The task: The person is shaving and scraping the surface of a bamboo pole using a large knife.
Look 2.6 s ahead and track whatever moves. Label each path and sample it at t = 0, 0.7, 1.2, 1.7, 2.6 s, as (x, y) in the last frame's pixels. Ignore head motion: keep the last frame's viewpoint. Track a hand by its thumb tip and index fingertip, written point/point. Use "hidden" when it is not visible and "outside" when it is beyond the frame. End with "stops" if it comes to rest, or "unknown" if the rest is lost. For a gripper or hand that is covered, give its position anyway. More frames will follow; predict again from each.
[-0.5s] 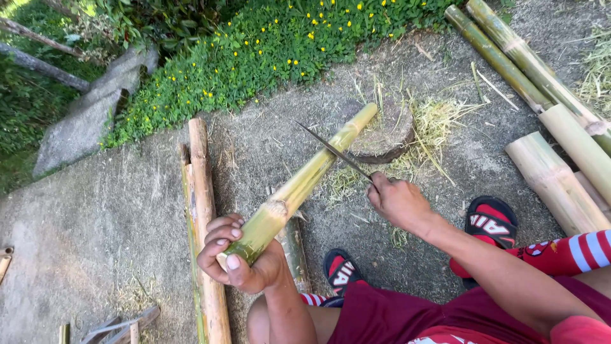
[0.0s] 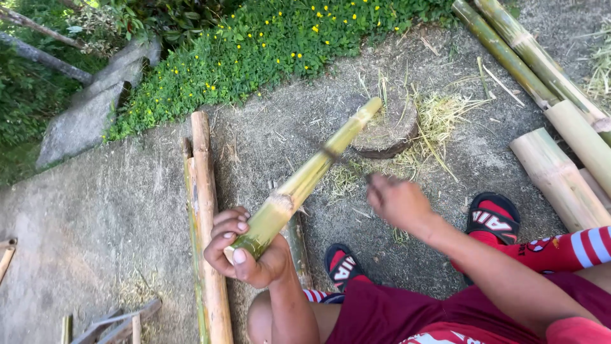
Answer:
partly shaved green bamboo pole: (303, 183) (304, 195) stops
large knife: (340, 159) (300, 210) (324, 201) (346, 159) (316, 190)
left hand: (238, 256)/(230, 246) (249, 261)/(238, 249) (239, 260)/(231, 248) (234, 259)/(225, 249) (241, 254)/(229, 246)
right hand: (374, 190)/(375, 187) (359, 231)/(359, 223) (362, 213)/(364, 211) (378, 185)/(379, 187) (360, 215)/(363, 220)

